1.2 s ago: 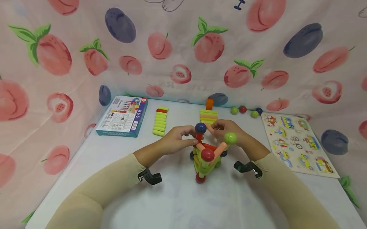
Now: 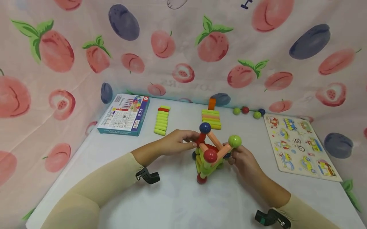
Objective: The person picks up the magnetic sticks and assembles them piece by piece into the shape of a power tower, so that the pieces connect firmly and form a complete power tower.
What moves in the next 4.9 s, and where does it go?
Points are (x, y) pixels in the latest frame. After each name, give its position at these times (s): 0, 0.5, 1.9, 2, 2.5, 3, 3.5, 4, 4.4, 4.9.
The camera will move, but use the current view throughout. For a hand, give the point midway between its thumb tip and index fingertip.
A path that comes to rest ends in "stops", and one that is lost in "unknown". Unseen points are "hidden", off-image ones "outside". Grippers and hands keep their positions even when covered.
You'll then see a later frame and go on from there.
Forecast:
magnetic stick and ball tower: (209, 159) (202, 154) (197, 143) (197, 142) (197, 143) (197, 142) (194, 142) (196, 146) stops
long peach magnetic stick: (214, 140) (206, 135) (199, 123) (199, 123) (199, 123) (199, 123) hidden hidden hidden hidden
short lime magnetic stick: (160, 132) (160, 132) (188, 102) (200, 103) (207, 117) (203, 116) (190, 121) (194, 130) stops
short lime magnetic stick: (161, 128) (161, 128) (161, 128) (161, 128) (161, 128) (161, 128) (161, 128) (161, 128) (162, 129) (179, 112)
left hand: (201, 142) (192, 141) (186, 106) (197, 104) (205, 116) (189, 127) (184, 146) (184, 147) (162, 130) (178, 115)
right hand: (227, 146) (215, 143) (223, 122) (222, 121) (219, 120) (207, 147) (210, 141) (212, 133) (210, 135) (210, 136)

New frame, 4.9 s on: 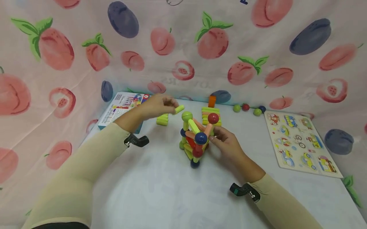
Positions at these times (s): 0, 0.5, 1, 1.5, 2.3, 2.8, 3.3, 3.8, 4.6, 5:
short lime magnetic stick: (194, 127) (194, 127) (194, 127) (194, 128) (207, 131) (207, 132) (207, 132) (207, 132) (207, 132) (207, 127)
short lime magnetic stick: (179, 109) (203, 116) (204, 117) (198, 117) (193, 130) stops
short lime magnetic stick: (162, 123) (162, 123) (162, 123) (162, 123) (162, 123) (165, 123) (166, 124) (192, 108) (199, 121) (197, 119)
left hand: (178, 112) (200, 116) (201, 116) (187, 118) (184, 130) (163, 126) (167, 124) (192, 108) (191, 116) (182, 137)
right hand: (210, 133) (214, 126) (220, 116) (207, 137) (216, 118) (215, 119) (216, 118) (215, 119) (216, 138) (206, 154)

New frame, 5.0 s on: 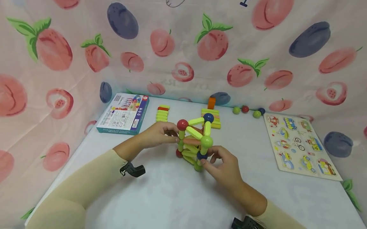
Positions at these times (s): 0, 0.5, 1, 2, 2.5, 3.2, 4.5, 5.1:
magnetic stick and ball tower: (194, 145) (203, 138) (203, 137) (203, 137) (202, 137) (202, 137) (199, 146) (204, 150)
short lime magnetic stick: (207, 129) (214, 120) (214, 119) (214, 119) (214, 119) (214, 119) (204, 122) (203, 129)
short lime magnetic stick: (194, 132) (207, 128) (206, 127) (206, 127) (206, 127) (206, 127) hidden (217, 132)
short lime magnetic stick: (196, 121) (201, 117) (201, 117) (201, 117) (201, 117) (201, 117) (199, 133) (208, 141)
short lime magnetic stick: (161, 120) (161, 120) (163, 121) (211, 99) (211, 99) (211, 99) (189, 112) (193, 128)
short lime magnetic stick: (162, 118) (162, 118) (162, 118) (164, 115) (165, 114) (181, 109) (211, 134) (228, 138)
left hand: (182, 138) (189, 135) (163, 123) (211, 101) (171, 114) (182, 108) (188, 134) (190, 149)
right hand: (205, 156) (218, 145) (215, 144) (215, 144) (215, 145) (215, 144) (213, 136) (208, 133)

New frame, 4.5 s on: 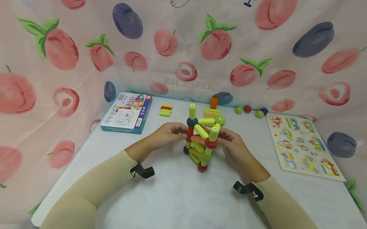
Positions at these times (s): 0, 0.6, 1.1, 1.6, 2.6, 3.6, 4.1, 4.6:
magnetic stick and ball tower: (201, 145) (206, 149) (211, 153) (210, 154) (207, 152) stops
short lime magnetic stick: (206, 122) (206, 128) (207, 131) stops
short lime magnetic stick: (201, 132) (211, 140) (216, 143) (212, 143) stops
short lime magnetic stick: (192, 111) (196, 126) (202, 135) (198, 133) stops
short lime magnetic stick: (214, 133) (231, 136) (237, 135) (232, 138) stops
short lime magnetic stick: (165, 114) (165, 114) (165, 114) (167, 115) (199, 106) (215, 112) stops
green magnetic ball: (260, 114) (260, 114) (260, 114) (260, 114) (260, 114) (260, 114) (259, 114) (259, 105)
left hand: (190, 133) (192, 148) (183, 133) (169, 118) (199, 108) (213, 119) (217, 113) (219, 114)
right hand: (215, 135) (210, 132) (220, 134) (226, 147) (218, 156) unknown

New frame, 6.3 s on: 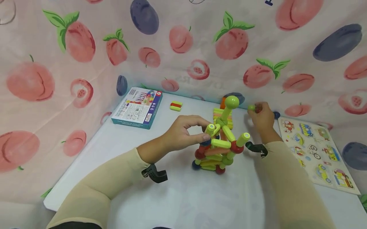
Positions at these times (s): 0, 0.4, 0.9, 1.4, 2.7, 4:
magnetic stick and ball tower: (214, 151) (214, 152) (215, 152) (215, 151) (222, 166) (222, 165)
green magnetic ball: (252, 109) (232, 104) (213, 121) (259, 147) stops
red magnetic ball: (261, 112) (261, 112) (261, 112) (261, 112) hidden (237, 115)
left hand: (212, 133) (211, 133) (210, 132) (220, 115) (221, 122) (232, 129)
right hand: (252, 106) (234, 102) (217, 117) (241, 144) unknown

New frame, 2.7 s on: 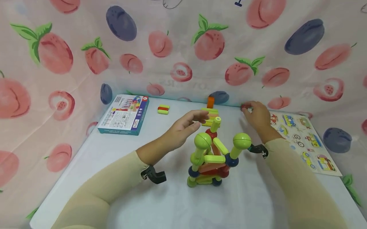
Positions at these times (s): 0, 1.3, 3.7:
magnetic stick and ball tower: (210, 163) (209, 163) (207, 153)
red magnetic ball: hidden (218, 113) (203, 110)
left hand: (206, 121) (217, 127) (198, 121)

